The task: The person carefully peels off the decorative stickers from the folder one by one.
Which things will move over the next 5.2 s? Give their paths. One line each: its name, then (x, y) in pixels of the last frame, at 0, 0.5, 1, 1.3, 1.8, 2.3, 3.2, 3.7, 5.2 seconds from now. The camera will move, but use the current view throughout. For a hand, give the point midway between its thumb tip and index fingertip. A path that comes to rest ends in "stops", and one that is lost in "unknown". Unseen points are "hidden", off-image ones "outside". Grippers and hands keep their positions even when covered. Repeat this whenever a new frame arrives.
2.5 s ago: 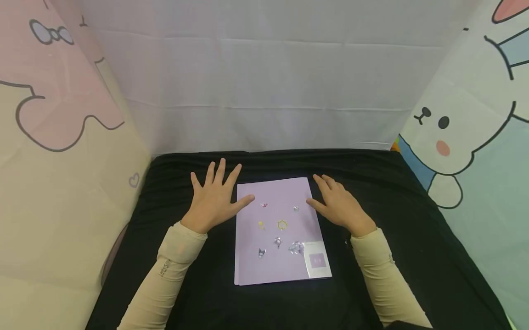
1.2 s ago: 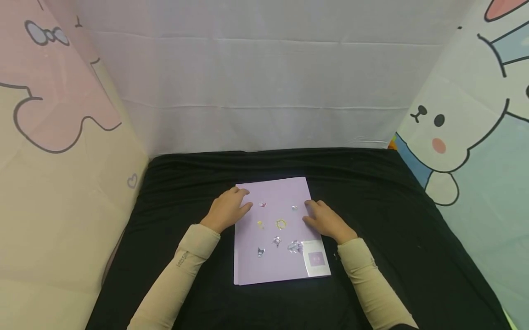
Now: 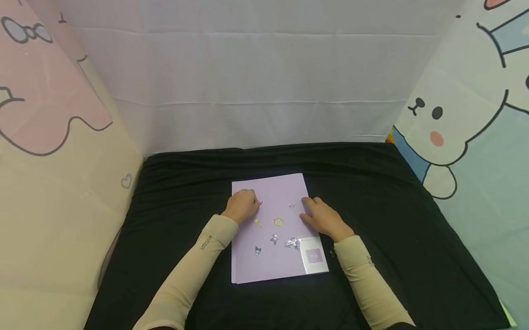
small pink sticker: (260, 203) (253, 201) (215, 204) (208, 206) stops
left hand: (256, 203) (247, 200) (209, 204) (201, 207) (200, 206) (210, 204) (273, 214) (277, 219) (275, 219)

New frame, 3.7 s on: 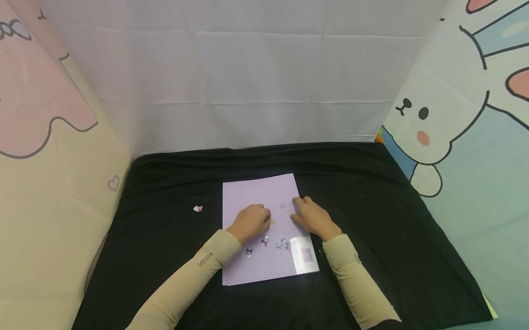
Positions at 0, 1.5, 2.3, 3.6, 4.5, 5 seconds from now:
large sunflower sticker: (271, 223) (271, 223) (272, 223) (271, 224) (269, 222) (224, 224)
left hand: (268, 219) (267, 219) (269, 221) (269, 219) (263, 217) (219, 219)

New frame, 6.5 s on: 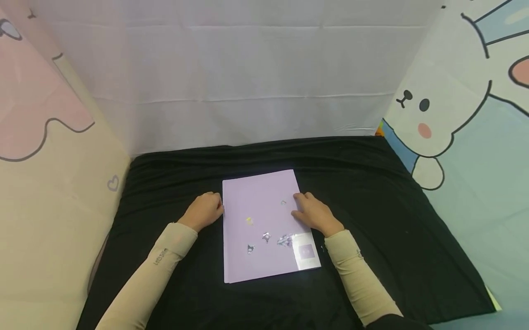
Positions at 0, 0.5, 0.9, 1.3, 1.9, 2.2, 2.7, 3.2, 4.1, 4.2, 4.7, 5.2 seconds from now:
small round pale blue sticker: (283, 202) (283, 202) (283, 202) (285, 202) (279, 200) (261, 202) (237, 207) (212, 213) stops
left hand: (219, 207) (252, 197) (276, 199) (282, 202) (274, 199) (255, 201) (223, 208) (202, 213) (220, 214) (226, 215) (245, 219) (245, 221)

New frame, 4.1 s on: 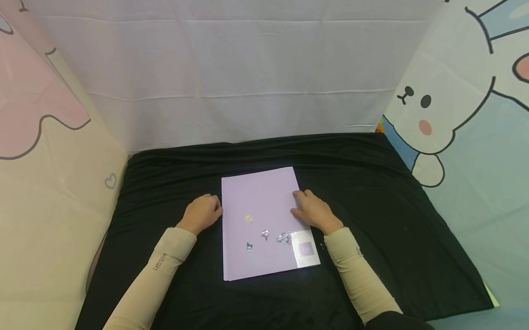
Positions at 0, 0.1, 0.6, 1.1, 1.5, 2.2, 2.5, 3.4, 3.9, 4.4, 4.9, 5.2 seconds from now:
small yellow flower sticker: (249, 218) (249, 218) (249, 218) (249, 218) (249, 218) (249, 218) (249, 219) (226, 219) (198, 227) stops
left hand: (218, 210) (224, 211) (244, 215) (243, 217) (243, 217) (236, 217) (244, 217) (220, 217) (187, 226) (190, 221) (230, 221) (261, 222)

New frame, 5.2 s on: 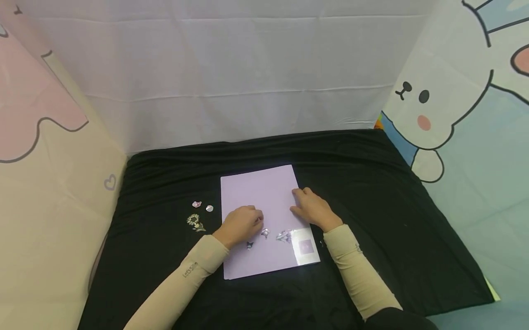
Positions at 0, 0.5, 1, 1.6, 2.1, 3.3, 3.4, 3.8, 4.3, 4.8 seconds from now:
large blue-purple flower sticker: (283, 236) (283, 236) (287, 237) (277, 229) (231, 227) (210, 231) stops
left hand: (260, 220) (284, 230) (283, 232) (270, 222) (224, 224) (203, 225) (210, 223) (237, 220) (263, 228) (264, 231)

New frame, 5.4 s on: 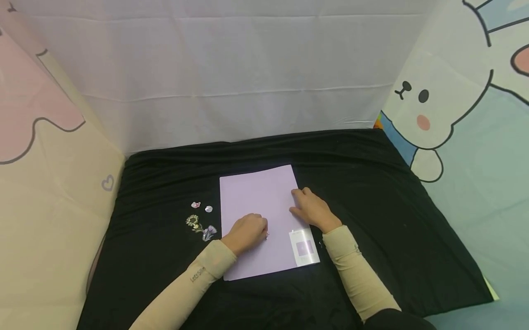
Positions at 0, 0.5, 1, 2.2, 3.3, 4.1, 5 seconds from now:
small purple figure sticker: (267, 235) (267, 234) (265, 233) (188, 241) (186, 241) (186, 241) hidden
small dark blue figure sticker: (249, 245) (249, 245) (249, 245) (249, 245) (249, 245) (250, 246) (191, 242)
left hand: (264, 231) (263, 229) (259, 229) (186, 235) (244, 240) (244, 242) (186, 243)

